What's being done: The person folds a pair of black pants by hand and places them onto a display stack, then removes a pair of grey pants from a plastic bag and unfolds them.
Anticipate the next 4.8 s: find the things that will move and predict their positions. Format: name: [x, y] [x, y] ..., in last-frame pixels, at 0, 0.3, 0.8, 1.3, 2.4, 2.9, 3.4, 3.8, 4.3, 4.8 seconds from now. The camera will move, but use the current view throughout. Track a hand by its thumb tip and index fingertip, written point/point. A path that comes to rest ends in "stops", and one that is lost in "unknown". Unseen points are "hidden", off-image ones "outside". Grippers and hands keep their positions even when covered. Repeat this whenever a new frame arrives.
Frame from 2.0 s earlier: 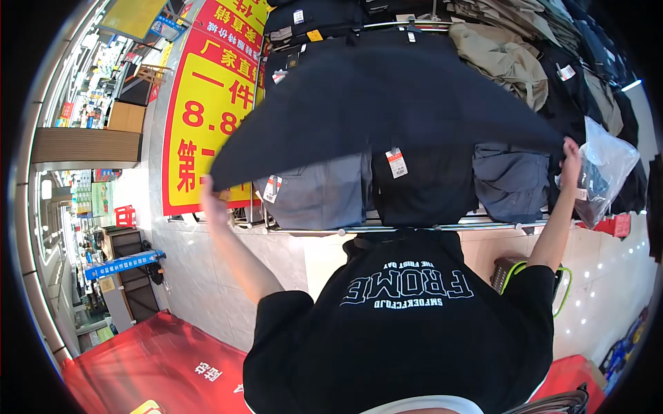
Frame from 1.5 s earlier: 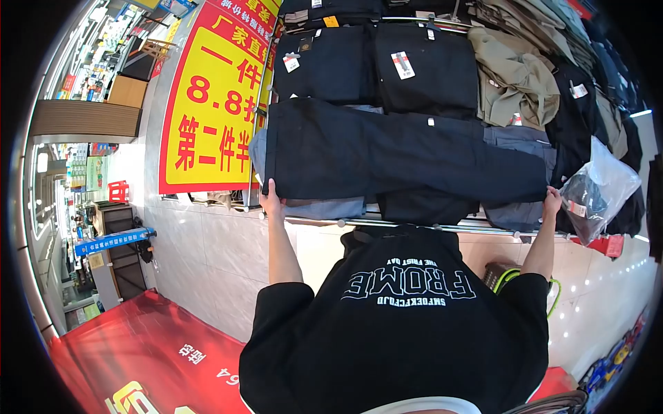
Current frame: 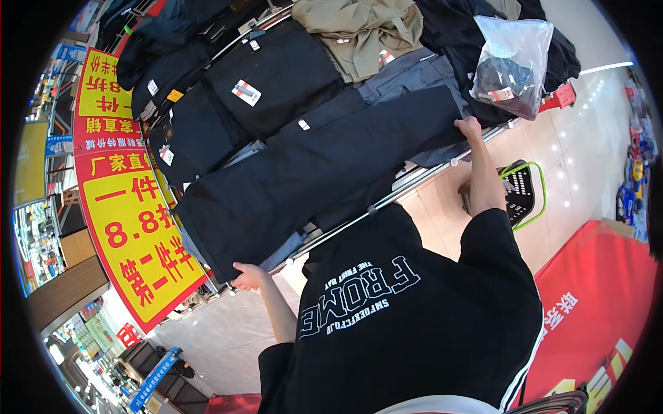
black pants: [326, 168] [329, 168] [350, 153] [317, 172] [290, 180] [293, 177] [327, 171] [361, 146] stops
left hand: [236, 265]/[235, 283] [293, 213]/[275, 208] [367, 178]/[342, 151] [268, 221]/[252, 227] [224, 254]/[224, 255] [217, 256]/[212, 253] [222, 216]/[214, 223] [369, 202]/[367, 185] [352, 185]/[339, 181] [305, 204]/[305, 205]
right hand: [454, 122]/[464, 123] [446, 116]/[463, 118] [461, 116]/[471, 113] [398, 139]/[404, 134] [393, 140]/[401, 138] [404, 132]/[408, 130] [462, 107]/[472, 109] [457, 107]/[460, 107] [452, 110]/[456, 112] [431, 125]/[446, 114]

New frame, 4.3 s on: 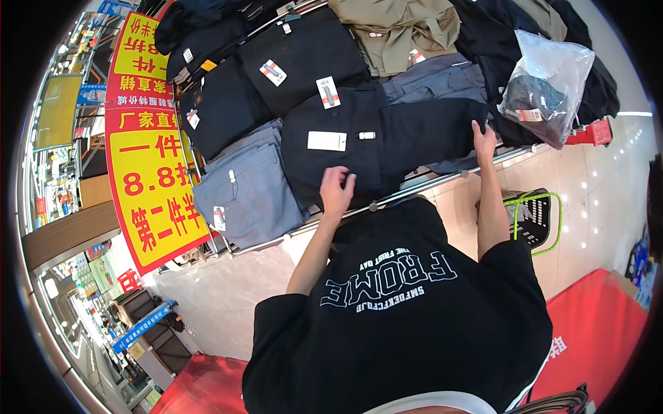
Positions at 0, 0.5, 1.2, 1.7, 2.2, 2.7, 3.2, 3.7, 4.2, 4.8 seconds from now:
black pants: [375, 143] [370, 144] [370, 145] [367, 145] [371, 148] [373, 147] [373, 146] [372, 140] [370, 136] [298, 162]
left hand: [356, 176]/[344, 170] [312, 186]/[312, 187] [308, 203]/[311, 198] [320, 184]/[325, 188] [316, 202]/[315, 198] [337, 187]/[334, 197] [337, 196]/[333, 201] [306, 185]/[300, 185] [354, 183]/[340, 169] [226, 216]/[220, 209]
right hand: [473, 121]/[479, 124] [446, 132]/[463, 124] [378, 163]/[389, 163] [365, 163]/[376, 167] [374, 178]/[382, 177] [372, 184]/[386, 185] [374, 191]/[387, 186] [365, 169]/[383, 158] [352, 146]/[377, 136] [202, 218]/[208, 205]

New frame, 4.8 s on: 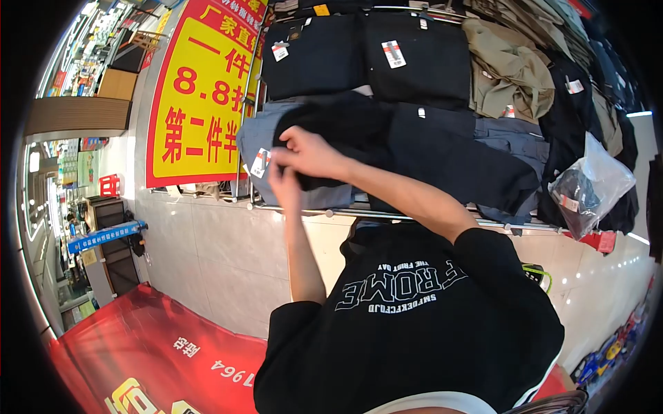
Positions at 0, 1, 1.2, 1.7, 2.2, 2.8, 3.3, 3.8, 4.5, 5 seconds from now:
black pants: [404, 150] [405, 164] [406, 168] [411, 162] [400, 170] [415, 167] [416, 167] [407, 167] stops
left hand: [291, 164]/[284, 153] [256, 175]/[246, 174] [258, 173]/[240, 181] [261, 178]/[264, 186] [265, 184]/[257, 177] [247, 185]/[247, 181] [250, 179]/[249, 179] [258, 181]/[259, 177] [268, 180]/[256, 172] [271, 181]/[255, 171]
right hand: [277, 153]/[285, 143] [517, 203]/[529, 212] [516, 192]/[522, 203] [513, 194]/[519, 201] [522, 192]/[523, 190] [515, 192]/[519, 199] [508, 195]/[512, 201] [523, 197]/[531, 195] [522, 198]/[525, 197] [522, 202]/[531, 195]

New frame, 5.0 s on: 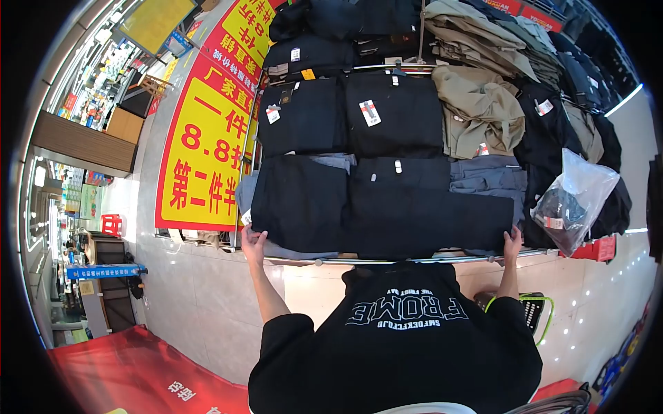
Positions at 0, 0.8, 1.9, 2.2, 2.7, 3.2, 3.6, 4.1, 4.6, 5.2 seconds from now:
black pants: [385, 215] [370, 216] [353, 170] [358, 128] [384, 186] [381, 188] [377, 187] [384, 189] [387, 197] [403, 200]
left hand: [265, 233]/[251, 223] [235, 217]/[235, 216] [185, 158]/[187, 167] [170, 180]/[179, 184] [273, 233]/[268, 225] [270, 234]/[267, 237] [268, 233]/[262, 237] [258, 234]/[261, 236] [258, 234]/[250, 236] [264, 230]/[265, 240]
right hand: [505, 233]/[514, 225] [529, 223]/[525, 217] [547, 136]/[543, 132] [556, 153]/[553, 146] [524, 208]/[521, 203] [522, 210]/[519, 207] [520, 212]/[516, 208] [518, 216]/[523, 214] [525, 218]/[529, 214] [513, 219]/[516, 220]

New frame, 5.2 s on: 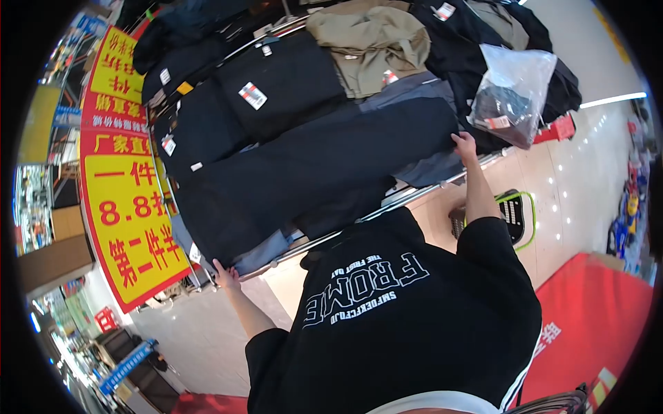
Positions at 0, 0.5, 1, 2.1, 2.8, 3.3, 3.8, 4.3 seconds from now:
left hand: [213, 258]/[221, 265] [213, 261]/[213, 267] [216, 264]/[214, 276] [295, 207]/[293, 204] [304, 212]/[303, 210] [304, 216]/[304, 215] [312, 210]/[311, 208] [312, 207]/[312, 206]
right hand: [451, 134]/[455, 134] [457, 134]/[461, 132] [426, 116]/[428, 112] [457, 136]/[459, 137] [399, 145]/[408, 139] [431, 122]/[440, 127] [454, 123]/[462, 126] [398, 139]/[411, 138]

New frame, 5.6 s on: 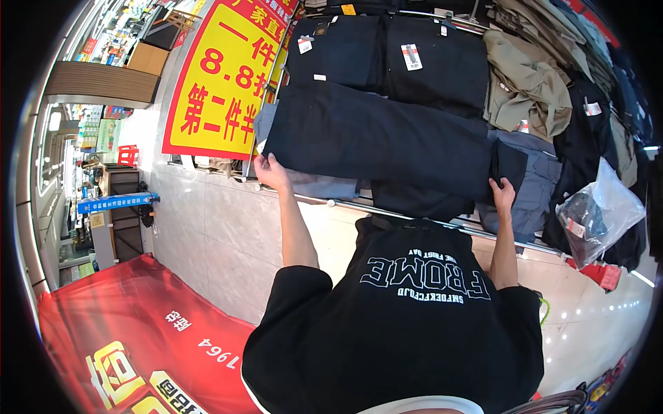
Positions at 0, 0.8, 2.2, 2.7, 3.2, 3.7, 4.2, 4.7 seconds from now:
black pants: [399, 145] [399, 142] [439, 154] [460, 161] [461, 163] [452, 160] [454, 155] [410, 141]
left hand: [269, 156]/[263, 156] [289, 155]/[283, 152] [349, 128]/[340, 120] [438, 210]/[448, 201] [451, 221]/[464, 212] [377, 170]/[373, 176] [392, 174]/[384, 179] [292, 147]/[294, 140]
right hand: [492, 178]/[500, 186] [492, 178]/[500, 187] [544, 192]/[547, 197] [532, 203]/[534, 209] [451, 172]/[468, 171] [444, 176]/[455, 179] [446, 168]/[457, 165] [299, 129]/[299, 102]

